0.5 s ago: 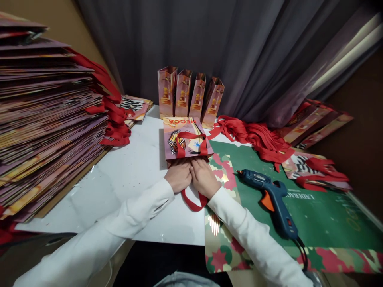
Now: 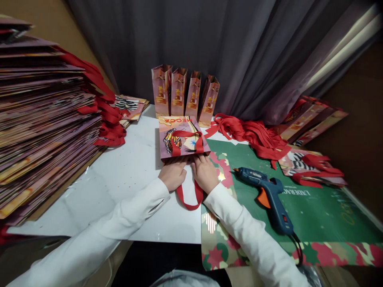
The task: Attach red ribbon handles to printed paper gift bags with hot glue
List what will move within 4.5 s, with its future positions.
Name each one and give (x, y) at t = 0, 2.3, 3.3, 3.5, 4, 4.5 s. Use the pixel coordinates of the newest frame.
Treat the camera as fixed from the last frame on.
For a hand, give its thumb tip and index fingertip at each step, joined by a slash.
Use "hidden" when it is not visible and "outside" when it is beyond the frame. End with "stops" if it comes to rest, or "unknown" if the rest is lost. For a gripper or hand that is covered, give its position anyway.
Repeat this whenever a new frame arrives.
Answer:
left hand: (183, 169)/(188, 163) (196, 159)/(189, 155) outside outside (312, 268)/(309, 286) outside
right hand: (193, 163)/(192, 158) outside/(317, 273) outside outside outside outside

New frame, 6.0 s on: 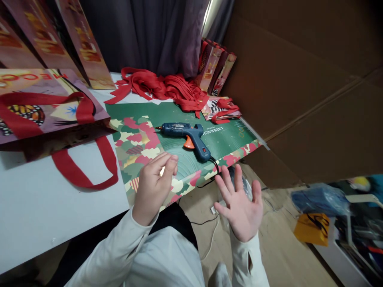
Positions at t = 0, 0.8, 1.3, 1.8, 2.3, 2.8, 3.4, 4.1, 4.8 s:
pink butterfly gift bag with red handles: (47, 110) (47, 110) (47, 110) (47, 110) (42, 110) (54, 108) (49, 110) (21, 103) (36, 105)
left hand: (174, 155)/(174, 176) (142, 139)/(160, 124) (148, 175)/(184, 168) (47, 184)/(128, 155) (68, 153)/(73, 144) (52, 152)/(66, 144) (22, 161)/(38, 151) (34, 147)/(49, 137) outside/(24, 139)
right hand: (257, 182)/(234, 166) (164, 245)/(154, 213) (173, 163)/(177, 136) unknown

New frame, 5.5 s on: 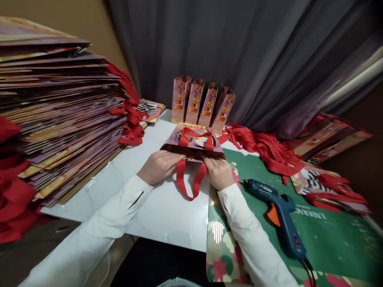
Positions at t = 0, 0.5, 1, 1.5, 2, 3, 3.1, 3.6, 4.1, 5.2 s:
pink butterfly gift bag with red handles: (193, 143) (196, 142) (195, 146) (190, 147) (188, 149) (192, 147) (191, 145) (196, 147) (192, 147) (193, 148)
left hand: (178, 161)/(185, 158) (206, 153)/(200, 148) (208, 153)/(206, 146) (206, 121)/(197, 126) (191, 103)/(188, 116) (175, 162)/(180, 161) (182, 162)/(185, 160) (189, 163)/(195, 161) (178, 163)/(181, 164) (187, 168)/(190, 167)
right hand: (208, 164)/(201, 156) (196, 166)/(193, 166) (195, 169)/(191, 165) (197, 168)/(193, 165) (198, 170)/(193, 167) (201, 167)/(194, 160) (200, 168)/(192, 161) (202, 164)/(199, 161) (207, 162)/(203, 162) (200, 170)/(194, 167)

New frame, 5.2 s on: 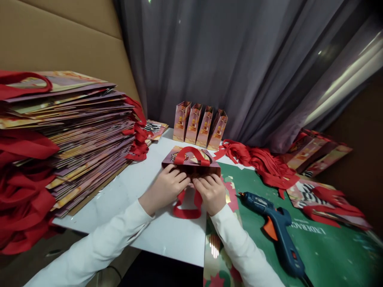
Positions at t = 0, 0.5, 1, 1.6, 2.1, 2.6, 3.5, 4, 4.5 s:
left hand: (186, 181)/(189, 180) (189, 183)/(189, 185) (190, 180)/(190, 184) (191, 185)/(187, 190) (194, 185)/(193, 186) (188, 181)/(188, 184) (189, 184)/(192, 185) (186, 185)/(190, 190) (193, 182)/(194, 186)
right hand: (198, 183)/(192, 180) (194, 186)/(193, 187) (198, 186)/(193, 181) (197, 186)/(194, 187) (200, 186)/(195, 184) (196, 187)/(194, 181) (199, 186)/(193, 181) (201, 188)/(194, 184) (206, 186)/(197, 182)

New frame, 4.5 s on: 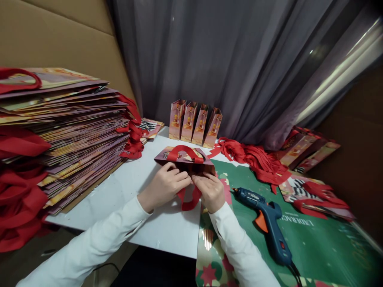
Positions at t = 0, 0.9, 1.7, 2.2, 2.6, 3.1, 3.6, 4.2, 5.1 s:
pink butterfly gift bag with red handles: (186, 160) (187, 163) (179, 163) (175, 162) (175, 163) (178, 162) (189, 158) (189, 157) (170, 172)
left hand: (186, 178)/(188, 182) (180, 175)/(183, 178) (163, 179)/(175, 178) (157, 183)/(170, 181) (158, 185)/(169, 181) (160, 187)/(170, 183) (128, 174)/(151, 167) (121, 162)/(149, 152) (131, 184)/(171, 170)
right hand: (199, 181)/(191, 178) (202, 176)/(197, 175) (199, 181)/(193, 177) (201, 181)/(193, 177) (204, 181)/(194, 177) (206, 182)/(194, 175) (211, 181)/(199, 172) (210, 181)/(199, 173) (149, 187)/(153, 163)

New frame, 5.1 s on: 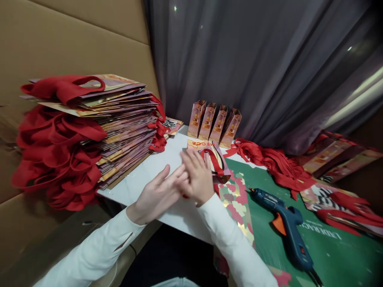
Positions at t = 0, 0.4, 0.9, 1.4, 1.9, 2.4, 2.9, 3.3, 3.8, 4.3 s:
pink butterfly gift bag with red handles: (208, 158) (208, 158) (208, 158) (207, 158) (208, 153) (212, 154) (209, 158) (209, 161) (212, 163) (214, 165)
left hand: (168, 167)/(197, 161) (169, 163)/(209, 170) (189, 178)/(215, 179) (187, 186)/(196, 179) (180, 171)/(195, 160) (192, 165)/(197, 167) (200, 170)/(203, 173) (197, 169)/(196, 171) (190, 170)/(194, 173) (200, 180)/(208, 181)
right hand: (178, 173)/(180, 154) (217, 170)/(207, 156) (210, 181)/(211, 162) (223, 184)/(218, 177) (221, 177)/(217, 169) (223, 174)/(216, 164) (209, 175)/(208, 176) (217, 172)/(214, 179) (227, 177)/(220, 177) (215, 181)/(212, 178)

